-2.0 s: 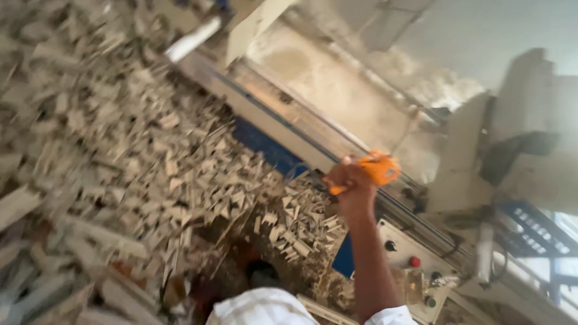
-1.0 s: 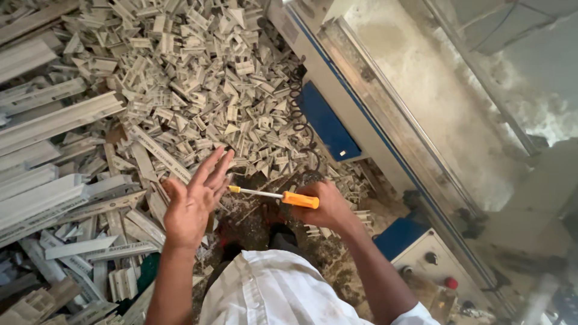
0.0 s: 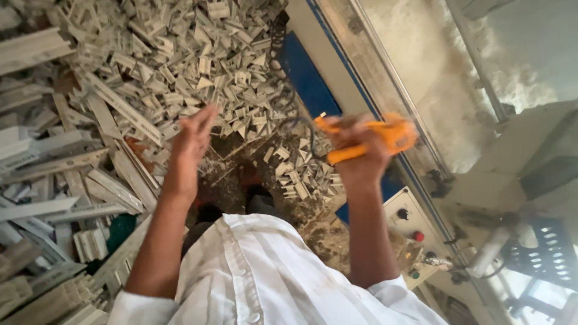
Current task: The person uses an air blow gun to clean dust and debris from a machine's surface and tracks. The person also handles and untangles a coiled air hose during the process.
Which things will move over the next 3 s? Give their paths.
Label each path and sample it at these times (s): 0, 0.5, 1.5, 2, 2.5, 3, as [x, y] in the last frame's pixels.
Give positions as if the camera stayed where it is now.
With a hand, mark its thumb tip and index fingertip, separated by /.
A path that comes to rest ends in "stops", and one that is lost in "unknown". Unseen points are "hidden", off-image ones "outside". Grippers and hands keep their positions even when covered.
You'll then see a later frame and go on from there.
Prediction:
orange air blow gun: [387, 135] [432, 171] [492, 193] [473, 118] [427, 140] [410, 126]
black coiled air hose: [283, 90] [309, 104] [327, 108] [309, 77] [298, 82] [289, 88]
grey flexible tie strip: hidden hidden hidden [287, 96] [282, 106] [272, 110]
left hand: [184, 120]/[210, 104] [295, 109]/[290, 75] [316, 106]/[307, 88] [284, 79]/[278, 102] [282, 85]/[288, 93] [273, 88]/[258, 111]
right hand: [360, 128]/[357, 132] [450, 169]/[433, 175] [530, 200]/[508, 206] [484, 97]/[472, 103] [446, 129]/[439, 131] [428, 117]/[419, 114]

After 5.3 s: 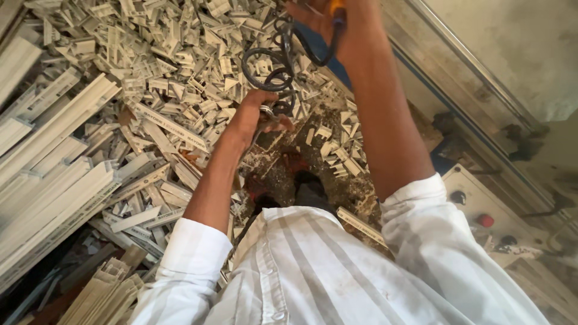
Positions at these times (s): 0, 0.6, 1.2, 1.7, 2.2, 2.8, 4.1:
orange air blow gun: hidden [328, 33] [299, 34] [285, 38] [289, 46] [289, 57] [297, 81]
black coiled air hose: [280, 68] [285, 52] [281, 47] [271, 48] [280, 54] [286, 63] [282, 38]
grey flexible tie strip: [267, 112] [274, 101] [288, 96] [285, 100] [289, 106] [299, 112] [304, 148]
left hand: [269, 94]/[276, 101] [275, 82]/[288, 93] [274, 79]/[285, 83] [273, 83]/[285, 91] [282, 86]/[289, 99] [289, 93]/[292, 117] [293, 98]/[296, 119]

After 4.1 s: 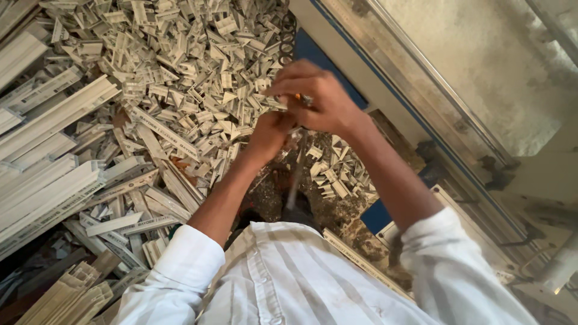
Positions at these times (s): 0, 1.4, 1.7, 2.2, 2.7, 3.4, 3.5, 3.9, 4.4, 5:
orange air blow gun: [299, 96] hidden [368, 47] [301, 71] [298, 86] [294, 104] [306, 112] [301, 113] [295, 115] [285, 127]
black coiled air hose: [288, 54] [288, 60] [282, 55] [285, 72] [279, 66] [285, 71] [287, 72] [285, 61] [284, 62] [278, 68]
grey flexible tie strip: [299, 162] [286, 147] [293, 137] [288, 106] [287, 99] [300, 77] [297, 82] [297, 80] [308, 85] [307, 73]
left hand: [292, 113]/[293, 133] [299, 95]/[291, 117] [282, 82]/[289, 110] [276, 101]/[279, 113] [279, 99]/[281, 117] [241, 96]/[244, 104] [247, 102]/[242, 100] [302, 112]/[299, 98] [299, 98]/[299, 92] [297, 93]/[297, 92]
right hand: [297, 97]/[281, 95] [304, 84]/[307, 76] [295, 80]/[303, 53] [297, 115]/[303, 98] [298, 106]/[298, 89] [310, 103]/[310, 101] [309, 104]/[314, 104] [308, 112]/[313, 104] [305, 106]/[309, 93] [314, 97]/[311, 91]

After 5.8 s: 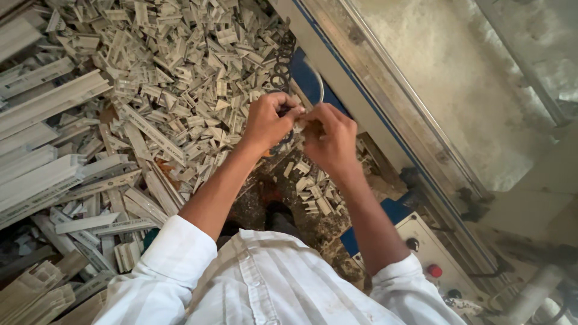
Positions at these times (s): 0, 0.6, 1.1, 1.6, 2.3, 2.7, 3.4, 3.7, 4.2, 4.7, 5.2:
orange air blow gun: [267, 152] [277, 139] [274, 141] [271, 143] [297, 139] [310, 137] [317, 146] [320, 150] [325, 157] [308, 166] [290, 176]
black coiled air hose: [282, 79] [286, 79] [285, 77] [286, 77] [296, 62] [309, 73] [300, 50] [316, 61] [329, 146] [327, 59] [299, 65]
grey flexible tie strip: [318, 88] [313, 84] [316, 85] [327, 103] [325, 127] [327, 123] [331, 116] [333, 112] [331, 120] [329, 127] [327, 135]
left hand: [300, 108]/[297, 110] [299, 100]/[298, 108] [303, 106]/[299, 116] [310, 114]/[304, 121] [309, 110]/[314, 103] [313, 112]/[314, 108] [338, 89]/[318, 84] [333, 92]/[322, 86] [340, 121]/[340, 107] [351, 115]/[352, 100] [317, 111]/[313, 105]
right hand: [315, 120]/[311, 120] [306, 119]/[314, 107] [313, 120]/[316, 110] [324, 118]/[322, 114] [324, 104]/[326, 109] [323, 106]/[326, 112] [333, 86]/[334, 87] [338, 87]/[337, 87] [348, 116]/[351, 114] [361, 114]/[370, 108] [321, 120]/[324, 87]

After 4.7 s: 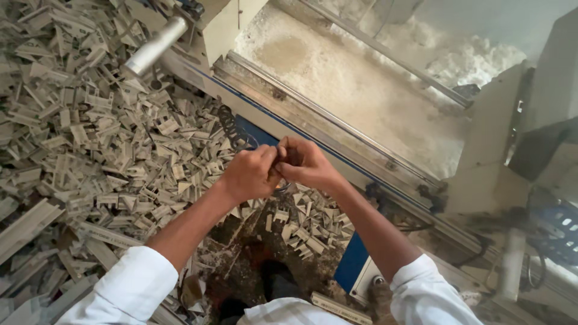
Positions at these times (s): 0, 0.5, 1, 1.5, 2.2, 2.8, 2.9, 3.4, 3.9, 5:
orange air blow gun: [257, 222] [243, 237] [255, 213] [246, 235] [253, 220] [263, 223] [263, 231] [266, 230] stops
black coiled air hose: [239, 137] [218, 150] [225, 161] [231, 163] [238, 163] [251, 165] [249, 163] [238, 162] [239, 156] [251, 167]
grey flexible tie strip: [261, 186] [261, 192] hidden hidden hidden [274, 192] [267, 181] [267, 194] hidden hidden
left hand: [276, 169]/[272, 158] [247, 176]/[244, 172] [254, 192]/[252, 188] [258, 186]/[260, 188] [263, 192]/[264, 183] [263, 182]/[263, 180] [261, 177]/[262, 176] [260, 186]/[261, 185] [265, 186]/[266, 183] [261, 190]/[269, 182]
right hand: [280, 168]/[285, 161] [249, 185]/[242, 161] [258, 195]/[252, 184] [266, 192]/[263, 182] [271, 188]/[272, 184] [277, 186]/[277, 181] [279, 187]/[279, 181] [274, 189]/[277, 186] [277, 190]/[282, 186] [278, 190]/[283, 187]

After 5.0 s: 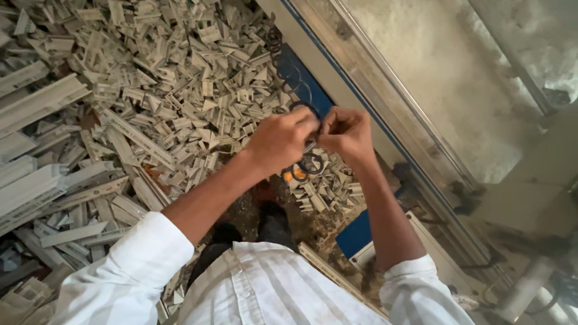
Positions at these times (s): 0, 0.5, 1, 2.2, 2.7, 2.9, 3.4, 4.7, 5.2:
orange air blow gun: [294, 173] [316, 152] [292, 164] [283, 161] [295, 161] [283, 146] hidden hidden [245, 181]
black coiled air hose: [298, 101] [303, 103] [294, 104] [291, 98] [297, 97] [301, 99] [299, 100] [286, 113] [290, 119]
grey flexible tie strip: hidden [313, 135] [310, 135] [307, 119] [315, 130] [318, 126] [315, 124] [313, 124] [321, 129]
left hand: [300, 131]/[312, 125] [304, 116]/[308, 111] [295, 120]/[298, 118] [267, 99]/[270, 112] [295, 125]/[313, 127] [309, 141]/[314, 132] [308, 131]/[311, 125] [288, 153]/[298, 150] [292, 155]/[299, 156]
right hand: [318, 137]/[326, 135] [323, 130]/[331, 129] [319, 131]/[327, 128] [316, 133]/[319, 130] [329, 136]/[333, 132] [330, 134]/[333, 130] [322, 138]/[321, 132] [313, 157]/[309, 151] [311, 160]/[304, 153]

